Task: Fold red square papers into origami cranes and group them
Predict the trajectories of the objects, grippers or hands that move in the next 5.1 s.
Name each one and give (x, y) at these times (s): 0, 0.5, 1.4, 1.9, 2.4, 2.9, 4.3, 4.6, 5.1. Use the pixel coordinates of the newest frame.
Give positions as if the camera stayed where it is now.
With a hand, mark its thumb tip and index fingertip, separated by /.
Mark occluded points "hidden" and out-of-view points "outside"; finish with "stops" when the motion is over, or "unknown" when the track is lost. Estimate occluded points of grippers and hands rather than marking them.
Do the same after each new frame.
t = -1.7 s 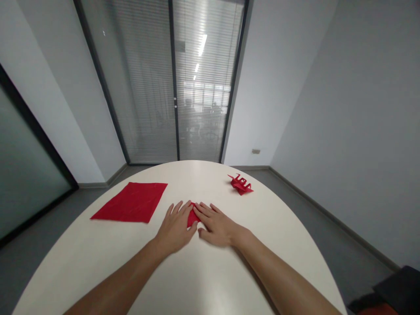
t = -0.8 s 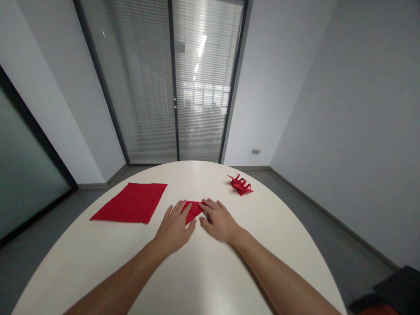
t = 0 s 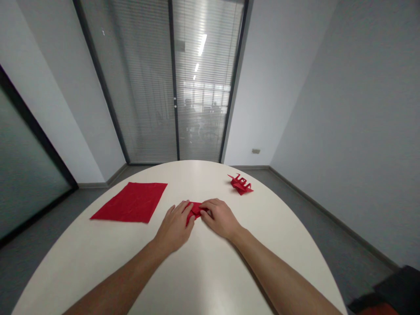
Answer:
partly folded red origami paper: (195, 211) (195, 210) (197, 211) (200, 213) (197, 219) (197, 215) (199, 219) (199, 218) (197, 211)
left hand: (192, 216)/(194, 206) (192, 214)/(197, 209) (191, 211)/(195, 203) (190, 211)/(194, 205) (190, 209)/(196, 199) (185, 209)/(190, 206) (196, 222)/(204, 216) (196, 220)/(203, 210) (194, 218)/(197, 208)
right hand: (202, 211)/(198, 210) (201, 213)/(198, 213) (205, 206)/(201, 205) (206, 204)/(201, 199) (203, 210)/(192, 203) (209, 213)/(198, 202) (203, 220)/(196, 205) (201, 222)/(197, 203) (198, 223)/(198, 203)

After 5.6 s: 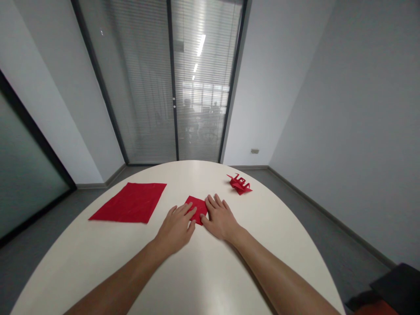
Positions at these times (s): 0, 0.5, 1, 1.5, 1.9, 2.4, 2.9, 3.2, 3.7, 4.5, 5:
left hand: (193, 220)/(198, 209) (193, 218)/(195, 207) (194, 219)/(195, 205) (195, 221)/(197, 212) (192, 216)/(195, 213) (189, 212)/(192, 209) (190, 214)/(196, 215) (194, 215)/(197, 215) (191, 216)/(197, 208) stops
right hand: (202, 215)/(205, 199) (201, 215)/(200, 197) (199, 222)/(198, 203) (203, 212)/(200, 214) (205, 211)/(203, 216) (204, 211)/(205, 216) (204, 212)/(200, 214) (204, 213)/(201, 215) (207, 216)/(194, 210) (204, 213)/(201, 204) (202, 217)/(200, 203)

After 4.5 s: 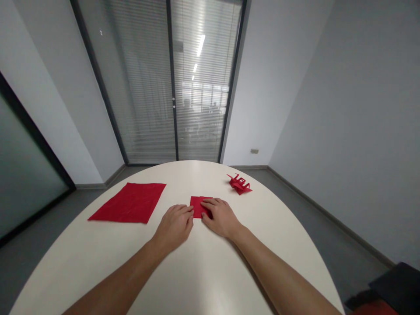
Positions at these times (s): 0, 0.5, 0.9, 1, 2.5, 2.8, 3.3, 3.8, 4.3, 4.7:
right hand: (204, 214)/(201, 204) (201, 217)/(200, 203) (200, 214)/(202, 211) (201, 210)/(203, 213) (193, 224)/(198, 202) (194, 224)/(200, 201) (196, 222)/(198, 201) (200, 221)/(194, 206) (202, 212)/(199, 213) (200, 219)/(197, 209)

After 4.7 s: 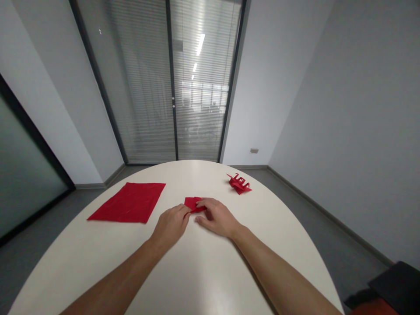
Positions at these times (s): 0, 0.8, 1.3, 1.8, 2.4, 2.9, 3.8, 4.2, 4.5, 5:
partly folded red origami paper: (194, 205) (199, 203) (201, 209) (197, 212) (196, 208) (195, 205) (196, 206) (195, 208) stops
left hand: (187, 213)/(191, 215) (188, 207)/(188, 206) (187, 210)/(189, 205) (186, 211)/(188, 205) (190, 215)/(195, 211) (189, 216)/(191, 211) (187, 216)/(194, 213) (190, 219)/(197, 218) stops
right hand: (199, 218)/(196, 208) (205, 201)/(206, 201) (206, 201)/(206, 200) (201, 213)/(196, 209) (201, 216)/(194, 208) (200, 213)/(199, 212) (204, 210)/(200, 207) (203, 210)/(199, 211) (199, 217)/(198, 209) (199, 217)/(196, 204)

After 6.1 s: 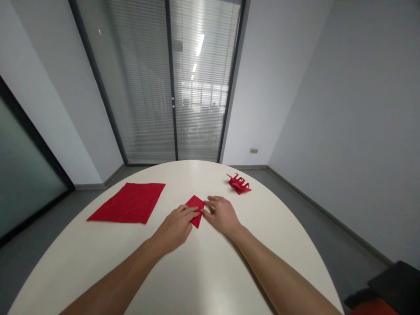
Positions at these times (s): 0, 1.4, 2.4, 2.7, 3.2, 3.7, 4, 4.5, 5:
partly folded red origami paper: (196, 210) (191, 207) (193, 209) (192, 209) (189, 205) (191, 203) (190, 203) (192, 209) (194, 210)
left hand: (188, 222)/(201, 214) (189, 219)/(194, 210) (185, 213)/(192, 208) (184, 213)/(194, 209) (192, 216)/(197, 210) (189, 215)/(192, 205) (185, 214)/(186, 203) (187, 214)/(190, 208) (186, 213)/(190, 213)
right hand: (203, 209)/(203, 204) (203, 213)/(199, 212) (205, 213)/(198, 214) (201, 216)/(194, 215) (199, 218)/(192, 213) (197, 224)/(195, 204) (197, 221)/(195, 210) (203, 212)/(197, 208) (202, 211)/(198, 208)

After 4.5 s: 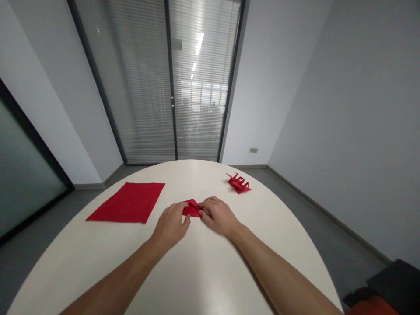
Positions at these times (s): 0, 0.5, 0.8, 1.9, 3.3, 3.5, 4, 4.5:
partly folded red origami paper: (192, 208) (194, 209) (195, 211) (199, 213) (197, 215) (197, 215) (195, 220) (192, 210)
left hand: (187, 214)/(190, 207) (186, 213)/(190, 212) (183, 217)/(189, 216) (188, 215)/(188, 215) (185, 210)/(192, 207) (187, 210)/(191, 205) (186, 215)/(195, 201) (188, 212)/(191, 206)
right hand: (202, 211)/(197, 208) (202, 210)/(198, 208) (203, 209)/(197, 198) (206, 204)/(204, 202) (203, 205)/(199, 203) (202, 207)/(197, 203) (198, 218)/(194, 208) (196, 223)/(190, 216)

